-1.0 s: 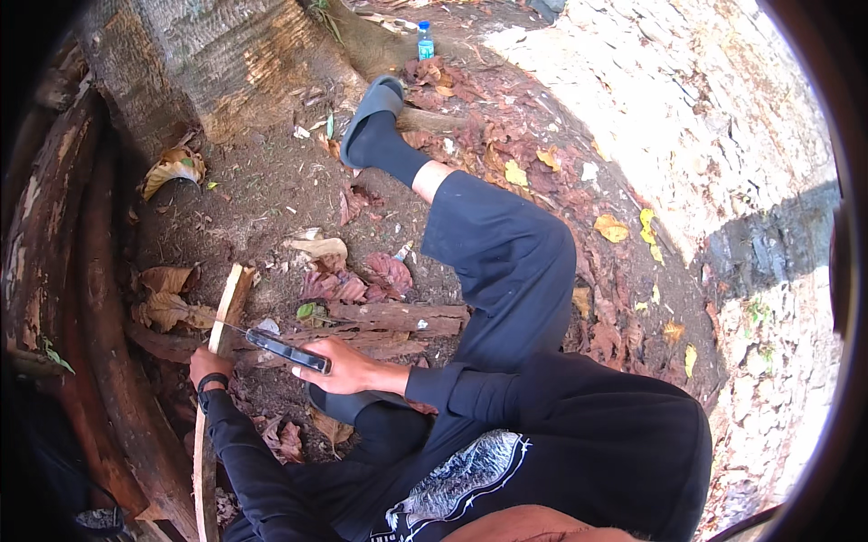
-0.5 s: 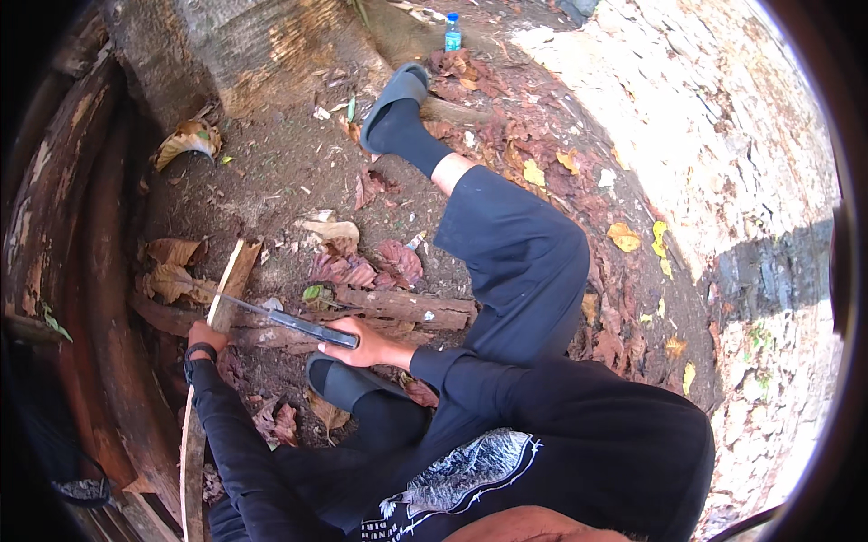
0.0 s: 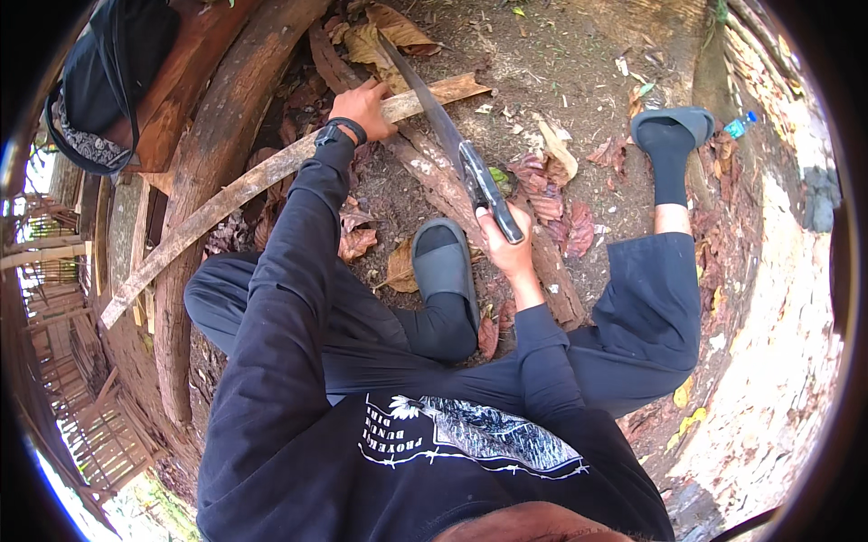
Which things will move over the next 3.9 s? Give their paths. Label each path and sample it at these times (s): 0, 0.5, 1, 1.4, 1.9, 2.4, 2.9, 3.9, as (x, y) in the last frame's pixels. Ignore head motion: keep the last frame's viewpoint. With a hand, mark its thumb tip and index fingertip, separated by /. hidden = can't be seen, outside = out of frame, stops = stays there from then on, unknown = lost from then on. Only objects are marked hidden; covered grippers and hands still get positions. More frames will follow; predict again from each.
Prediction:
hand saw with black handle: (454, 142) (449, 133) (493, 199) (442, 126) (455, 141) (462, 150) (455, 142) (455, 145)
long pale wooden plank: (278, 165) (268, 172) (271, 173) (277, 178) (277, 180) (276, 182) (283, 180) (277, 187)
left hand: (384, 125)/(380, 93) (375, 130)/(371, 104) (377, 126)/(376, 103) (382, 134)/(380, 113) (381, 134)/(382, 115) (389, 139)/(384, 119) stops
right hand: (479, 213)/(481, 218) (478, 202)/(482, 210) (528, 275)/(533, 283) (469, 187)/(474, 199) (484, 218)/(489, 227) (493, 223)/(498, 234) (485, 209)/(489, 220) (487, 219)/(493, 232)

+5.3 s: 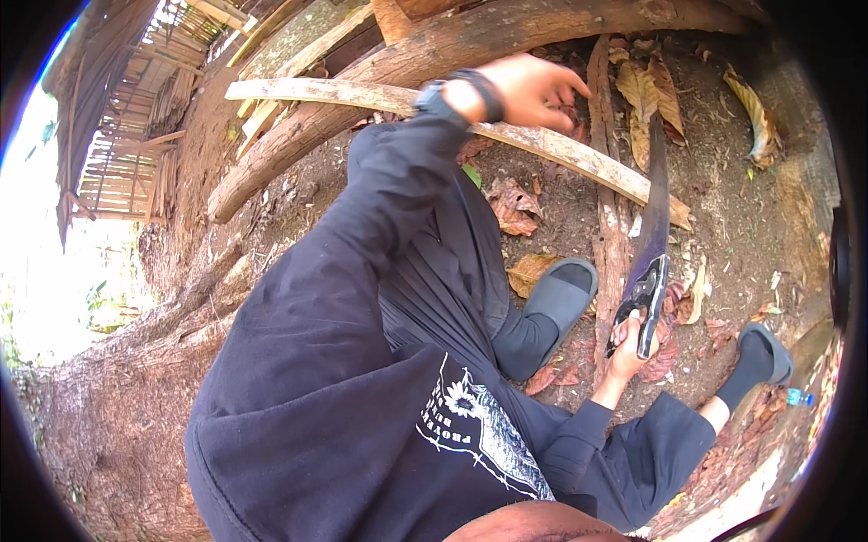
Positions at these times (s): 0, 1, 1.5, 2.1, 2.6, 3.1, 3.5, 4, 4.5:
hand saw with black handle: (652, 244) (633, 273) (631, 279) (633, 279) (637, 277) (623, 323) (632, 288) (630, 292) (643, 283)
long pale wooden plank: (481, 125) (495, 139) (492, 139) (498, 143) (491, 139) stops
left hand: (560, 118)/(575, 93) (618, 178)/(592, 171) (623, 180)/(602, 175) (606, 214)/(623, 203) (589, 200)/(602, 185) (588, 198)/(604, 184) (588, 197)/(605, 181) (587, 204)/(598, 189) (589, 204)/(600, 189)
right hand: (632, 311)/(631, 320) (600, 339)/(597, 345) (597, 343)/(593, 353) (599, 347)/(596, 358) (605, 343)/(603, 354) (586, 394)/(582, 405) (600, 354)/(595, 365) (593, 361)/(586, 371) (606, 352)/(599, 361)

